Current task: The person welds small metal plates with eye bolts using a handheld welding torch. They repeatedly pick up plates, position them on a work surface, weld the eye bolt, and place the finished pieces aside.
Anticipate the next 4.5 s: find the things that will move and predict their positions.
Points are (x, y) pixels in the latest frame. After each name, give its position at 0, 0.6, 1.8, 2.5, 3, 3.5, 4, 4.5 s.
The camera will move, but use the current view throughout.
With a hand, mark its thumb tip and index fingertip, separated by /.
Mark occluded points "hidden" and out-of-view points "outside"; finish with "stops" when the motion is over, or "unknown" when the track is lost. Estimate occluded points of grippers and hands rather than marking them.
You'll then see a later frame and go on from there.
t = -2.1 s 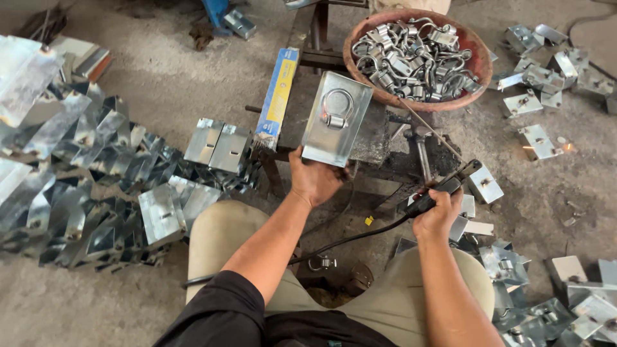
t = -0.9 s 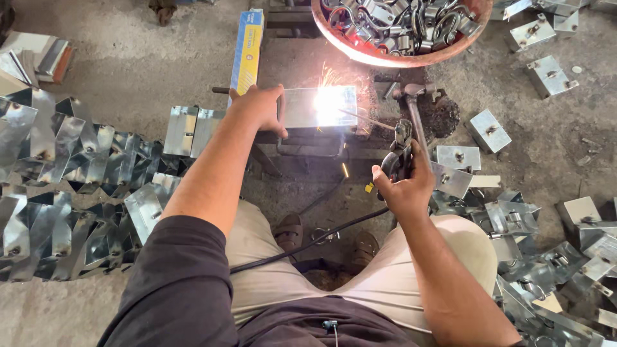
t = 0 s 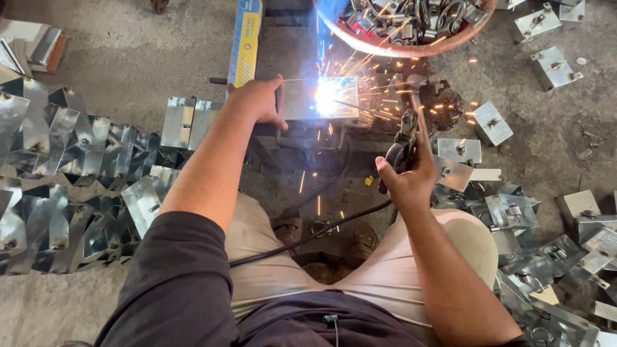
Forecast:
black welding electrode holder with cable: (401, 148) (398, 147) (167, 191) (129, 191) (129, 189) (104, 195) (121, 191) (495, 213)
left hand: (283, 131)/(277, 72) (283, 131)/(279, 74) (341, 206)/(340, 198) (347, 206)/(351, 194) (347, 207)/(353, 192) (349, 206)/(356, 187) (349, 205)/(359, 182) (302, 131)/(289, 93)
right hand: (381, 159)/(408, 126) (380, 157)/(398, 133) (297, 186)/(301, 159) (287, 184)/(286, 156) (289, 182)/(288, 154) (282, 183)/(280, 156) (292, 175)/(294, 148) (594, 185)/(549, 187)

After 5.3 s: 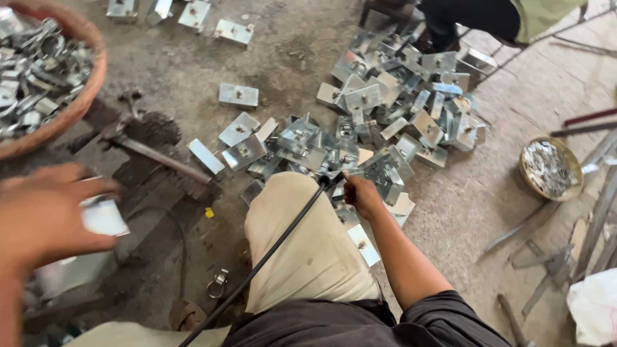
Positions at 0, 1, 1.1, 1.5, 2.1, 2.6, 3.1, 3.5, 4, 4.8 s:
rectangular metal box plate with ring: (89, 234) (391, 67) stops
slotted rectangular metal box plate: outside outside outside outside outside outside (88, 236) (104, 248) stops
left hand: (106, 240)/(107, 180) (57, 336)/(22, 325) outside outside outside outside (60, 266)/(68, 251) (67, 182)/(60, 176) (96, 101)/(61, 83) (72, 212)/(69, 208)
right hand: (348, 174)/(351, 187) (299, 142)/(299, 142) (276, 145)/(277, 145) (268, 137)/(268, 131) (231, 128)/(234, 125) (183, 149)/(184, 148) (184, 170)/(185, 170) (161, 222)/(160, 214) (164, 204)/(164, 199) (163, 187)/(157, 183)

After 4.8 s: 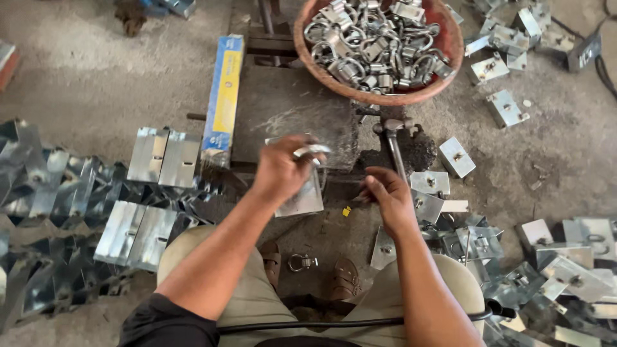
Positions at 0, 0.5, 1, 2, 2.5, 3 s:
slotted rectangular metal box plate: (298, 183) (298, 183) (298, 183) (313, 171) (316, 174) (289, 134)
metal eye bolt ring: (310, 152) (295, 157) (299, 166) (305, 158) (304, 160) (276, 117)
metal-handled hammer: (396, 152) (396, 152) (403, 149) (344, 203) (341, 207) (397, 155)
left hand: (322, 155)/(323, 151) (296, 140)/(296, 137) (298, 148)/(291, 145) (295, 145)/(292, 137) (294, 143)/(287, 138) (284, 152)/(277, 152)
right hand: (368, 182)/(365, 173) (370, 181)/(393, 161) (397, 183)/(408, 175) (356, 242)/(362, 231) (354, 237)/(365, 231) (411, 196)/(417, 177)

